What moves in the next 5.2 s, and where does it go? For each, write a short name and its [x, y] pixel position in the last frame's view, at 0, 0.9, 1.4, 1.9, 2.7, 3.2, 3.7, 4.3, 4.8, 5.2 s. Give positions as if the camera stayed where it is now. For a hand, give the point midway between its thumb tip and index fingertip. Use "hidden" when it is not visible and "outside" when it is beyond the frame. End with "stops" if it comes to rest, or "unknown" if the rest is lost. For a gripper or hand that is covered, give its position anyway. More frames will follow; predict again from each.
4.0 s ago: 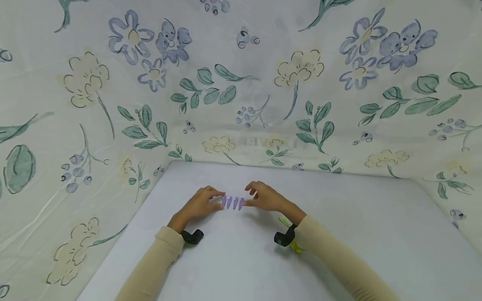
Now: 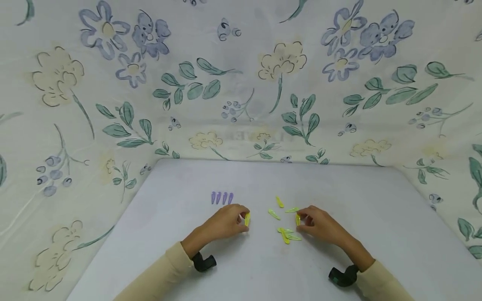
yellow hair clip: [247, 220] [210, 211] stops
yellow hair clip: [297, 220] [278, 211] [249, 212] [235, 213] [220, 210] [218, 210] stops
left hand: [244, 223] [206, 211] stops
right hand: [292, 223] [274, 213] [244, 215] [229, 215] [214, 212] [211, 212] stops

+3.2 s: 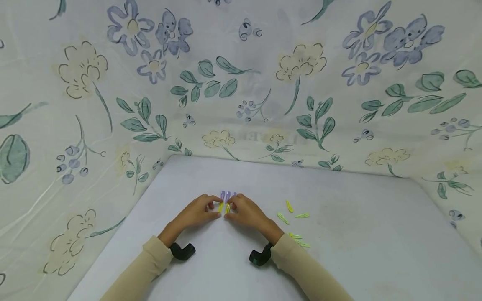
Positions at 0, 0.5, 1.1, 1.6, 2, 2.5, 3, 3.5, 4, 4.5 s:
right hand: [221, 211] [220, 210] [219, 211] [219, 210] [220, 210] [219, 209] [225, 208] [252, 203] [277, 213] [296, 218]

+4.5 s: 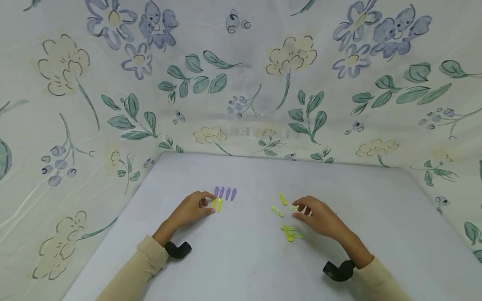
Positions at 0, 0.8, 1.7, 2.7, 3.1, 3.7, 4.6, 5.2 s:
yellow hair clip: [288, 236] [288, 235] [284, 236] [284, 238] [283, 230] [270, 207] [230, 201] [225, 205]
right hand: [289, 212] [283, 234] [278, 238] [279, 242] [277, 232] [265, 211] [223, 202] [218, 206]

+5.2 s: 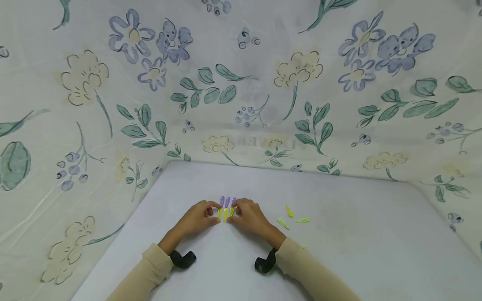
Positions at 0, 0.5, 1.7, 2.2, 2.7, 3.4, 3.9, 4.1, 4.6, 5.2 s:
right hand: [225, 214] [224, 215] [224, 215] [231, 211] [260, 206] [290, 213] [284, 211] stops

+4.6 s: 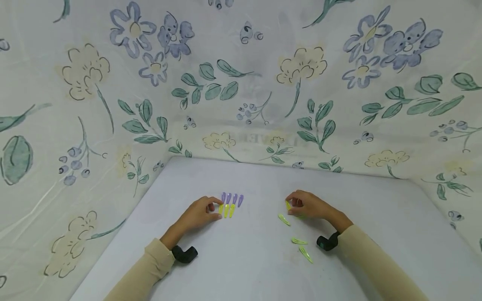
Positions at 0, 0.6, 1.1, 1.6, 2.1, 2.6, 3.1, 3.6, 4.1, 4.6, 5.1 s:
yellow hair clip: [288, 206] [289, 204] [284, 201] [269, 199] [246, 205] [238, 210] stops
right hand: [283, 208] [284, 207] [280, 205] [263, 203] [240, 207] [231, 211] [231, 213] [231, 215] [231, 215] [230, 215] [233, 208]

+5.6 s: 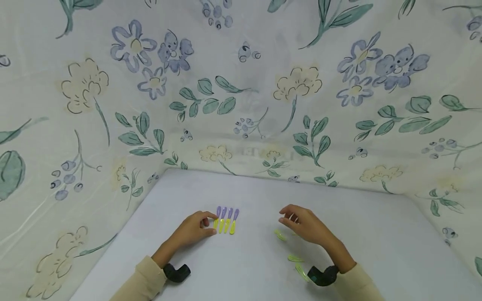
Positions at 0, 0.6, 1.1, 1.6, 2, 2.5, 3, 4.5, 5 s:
light green hair clip: [280, 236] [280, 236] [280, 236] [280, 236] [280, 236] [280, 236] [280, 235] [275, 233] [234, 227]
left hand: [212, 225] [211, 225] [211, 226] [211, 223] [211, 219] [249, 225] [275, 237] [272, 235] [230, 228]
right hand: [274, 219] [277, 235] [276, 237] [276, 237] [293, 228] [300, 236] [291, 236] [294, 233] [295, 232]

